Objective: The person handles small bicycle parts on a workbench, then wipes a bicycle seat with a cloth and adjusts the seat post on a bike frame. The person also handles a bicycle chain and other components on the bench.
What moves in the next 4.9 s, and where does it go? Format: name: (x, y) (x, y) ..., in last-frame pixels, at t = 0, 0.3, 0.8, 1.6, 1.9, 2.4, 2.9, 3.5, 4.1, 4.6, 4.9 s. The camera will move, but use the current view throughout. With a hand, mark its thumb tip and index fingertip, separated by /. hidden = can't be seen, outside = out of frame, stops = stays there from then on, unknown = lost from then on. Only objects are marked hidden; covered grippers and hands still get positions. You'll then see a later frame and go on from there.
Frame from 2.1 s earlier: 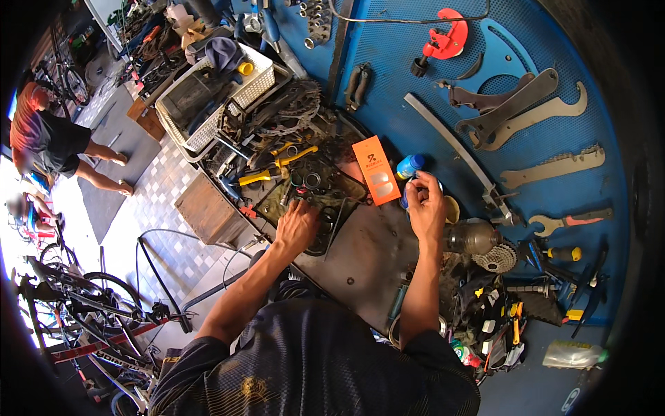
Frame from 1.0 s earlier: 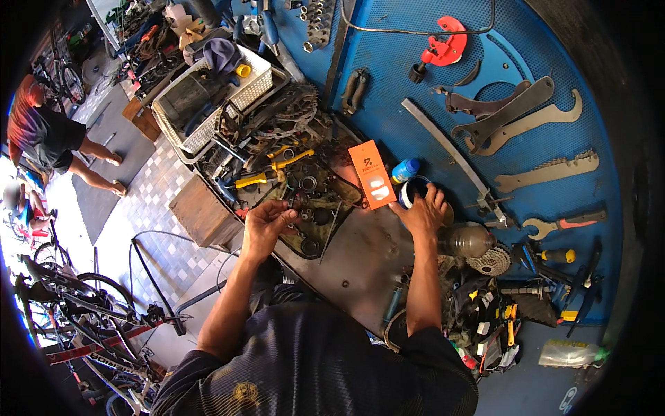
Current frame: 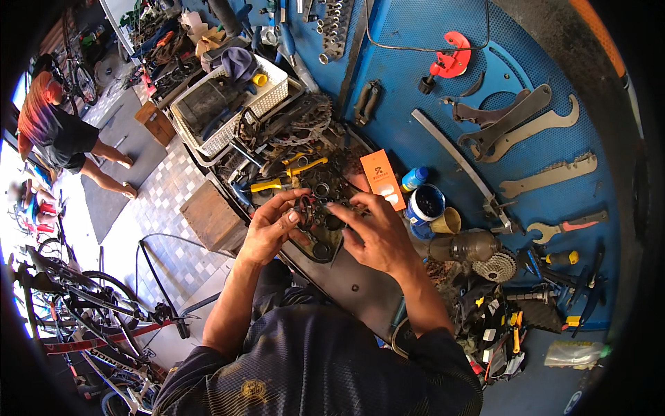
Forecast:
black metal ring cup: (304, 210) (299, 210) (296, 211) (302, 213) (306, 211) (300, 205) (299, 209) (302, 208) (307, 197) (312, 205) (306, 196)
left hand: (296, 214)/(306, 191) (298, 217)/(304, 189) (294, 226)/(295, 188) (300, 233)/(304, 196) (304, 232)/(305, 191) (297, 224)/(300, 186) (284, 185)/(304, 195) (291, 188)/(304, 195) (303, 208)/(309, 180) (308, 222)/(310, 187) (301, 213)/(303, 180)
right hand: (351, 233)/(335, 205) (331, 230)/(309, 207) (326, 240)/(311, 213) (329, 240)/(308, 222) (330, 234)/(312, 203) (321, 251)/(302, 209) (348, 208)/(305, 200) (353, 205)/(316, 205) (331, 248)/(310, 213) (355, 219)/(318, 192) (336, 232)/(316, 201)

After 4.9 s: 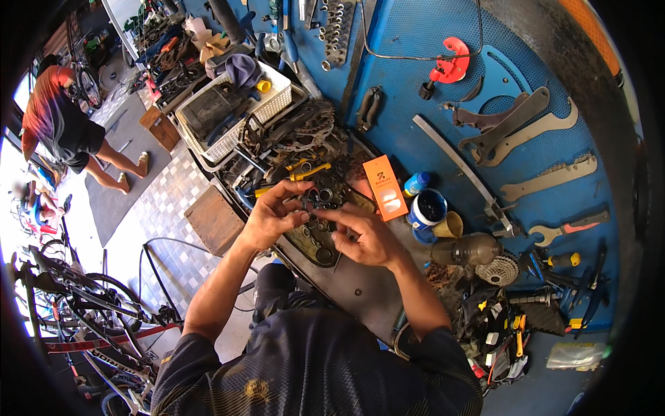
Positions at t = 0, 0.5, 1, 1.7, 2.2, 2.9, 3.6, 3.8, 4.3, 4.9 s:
black metal ring cup: (310, 201) (308, 207) (308, 201) (317, 200) (285, 210) (291, 214) (296, 209) stops
thin bearing ring: hidden hidden hidden hidden hidden (322, 198) (315, 201) (303, 205) (300, 205) (297, 204)
left hand: (304, 217)/(306, 185) (310, 223)/(313, 189) (307, 221)/(309, 182) (307, 218)/(316, 183) (278, 224)/(277, 191) (277, 222)/(283, 200) (284, 215)/(287, 196) (290, 214)/(291, 193) (291, 213)/(290, 192) (287, 209)/(291, 200)
right hand: (339, 236)/(319, 206) (340, 223)/(315, 206) (340, 226)/(316, 198) (343, 236)/(322, 201) (311, 218)/(303, 208) (330, 193)/(333, 181) (324, 196)/(327, 174) (313, 201)/(313, 181) (307, 200)/(310, 180) (308, 199)/(308, 196)

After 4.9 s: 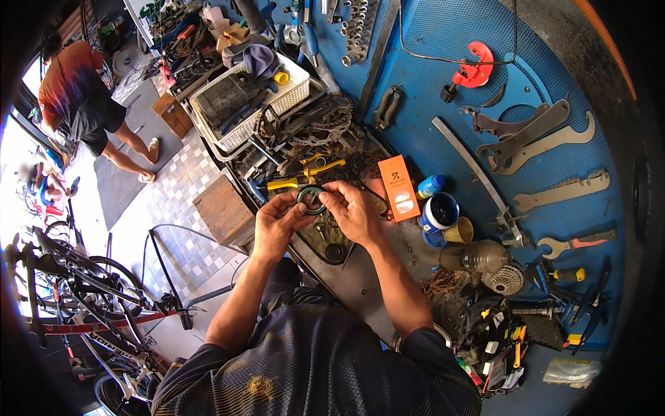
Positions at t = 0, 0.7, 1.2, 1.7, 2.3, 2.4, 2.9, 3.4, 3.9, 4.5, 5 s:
black metal ring cup: (311, 200) (313, 200) (351, 172) (347, 176) (340, 191) (340, 191) hidden hidden hidden hidden hidden
thin bearing ring: (311, 199) (313, 199) (351, 172) (347, 176) (340, 191) (340, 191) hidden hidden hidden hidden hidden
olive green rag: (475, 335) (475, 335) (475, 335) (475, 335) (475, 335) (475, 335) (475, 335) (475, 335) (478, 339) (513, 340) (405, 296)
left hand: (300, 204)/(304, 195) (305, 199)/(305, 195) (341, 178)/(338, 165) (331, 173)/(329, 159) (323, 205)/(321, 197) (324, 206)/(322, 203) (314, 194)/(327, 228) (350, 269)/(362, 268) (343, 268)/(344, 302) (430, 317)/(442, 315) (421, 287)/(429, 286)
right hand: (321, 195)/(322, 192) (323, 197)/(323, 194) (361, 175)/(362, 165) (356, 179)/(358, 172) (352, 188)/(356, 190) (348, 196)/(356, 202) (359, 241)/(365, 227) (388, 299)/(415, 297) (472, 346)/(479, 343) (528, 349)/(524, 346) (431, 350)/(447, 336)

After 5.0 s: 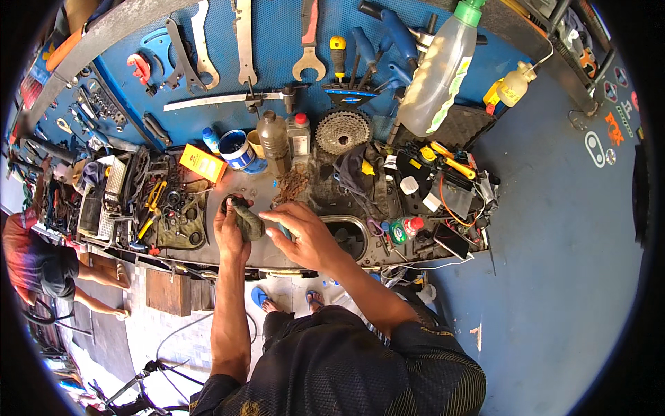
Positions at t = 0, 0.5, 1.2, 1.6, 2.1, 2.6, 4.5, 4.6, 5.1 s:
olive green rag: (245, 219) (274, 234) (270, 254) (270, 257) (262, 252) (300, 274) (276, 291) (254, 293) (204, 366)
left hand: (231, 201)/(241, 195) (259, 242)/(250, 213) (237, 251)/(242, 251) (242, 247)/(245, 242) (267, 258)/(247, 263) (224, 283)/(220, 292) (273, 297)/(271, 296) (233, 299)/(236, 311) (218, 371)/(212, 364)
right hand: (271, 234)/(265, 211) (290, 229)/(284, 209) (284, 241)/(289, 231) (272, 271)/(275, 247) (277, 267)/(272, 253) (319, 284)/(316, 262) (262, 269)/(269, 277) (258, 257)/(258, 277) (242, 360)/(216, 326)

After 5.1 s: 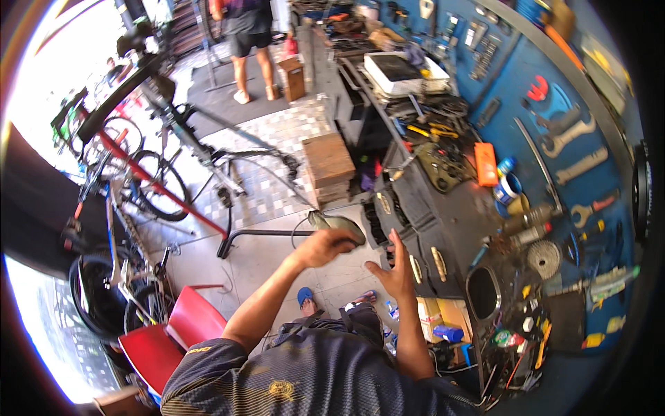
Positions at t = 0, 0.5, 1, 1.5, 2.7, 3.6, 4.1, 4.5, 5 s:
olive green rag: (339, 228) (295, 282) (266, 278) (265, 252) (420, 273) hidden hidden hidden hidden
dark gray cloth: (523, 284) (523, 284) (523, 284) (523, 284) (523, 284) (519, 281) (547, 251) (376, 200) (282, 278)
left hand: (351, 246)/(356, 238) (273, 262)/(270, 254) (277, 254)/(283, 236) (284, 256)/(281, 234) (424, 263)/(428, 252) (430, 245)/(434, 235) (416, 245)/(419, 235) (353, 243)/(348, 226) (274, 267)/(267, 251)
right hand: (366, 265)/(396, 231) (300, 271)/(304, 264) (253, 263)/(259, 233) (276, 291)/(279, 262) (429, 270)/(421, 260) (523, 284)/(526, 285) (575, 244)/(579, 235) (345, 238)/(354, 225) (259, 269)/(262, 261)

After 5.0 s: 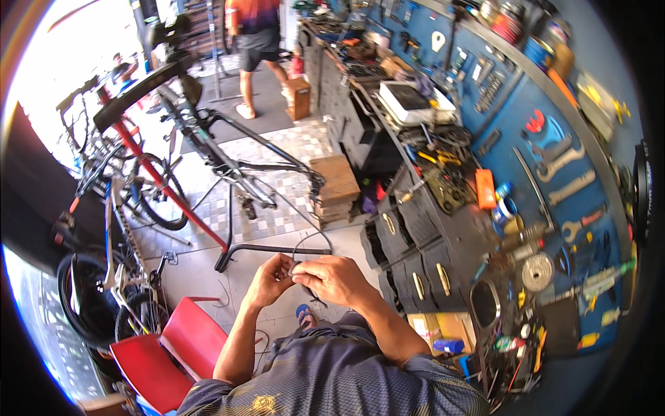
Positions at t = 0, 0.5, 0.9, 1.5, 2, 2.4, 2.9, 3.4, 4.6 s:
dark gray cloth: (309, 290) (250, 253) (268, 256) (240, 223) (233, 228) (233, 226) (234, 230) (236, 236) (212, 248)
left hand: (301, 279)/(294, 263) (263, 259)/(253, 257) (269, 250)/(261, 243) (265, 230)/(258, 224) (253, 216)/(247, 214) (260, 220)/(252, 208) (263, 224)/(256, 214) (266, 236)/(260, 223) (241, 239)/(238, 236)
right hand: (295, 280)/(297, 272) (256, 285)/(257, 276) (254, 245)/(244, 225) (270, 238)/(276, 219) (253, 217)/(261, 212) (263, 210)/(261, 214) (265, 211)/(262, 221) (270, 213)/(268, 214) (274, 210)/(268, 216)

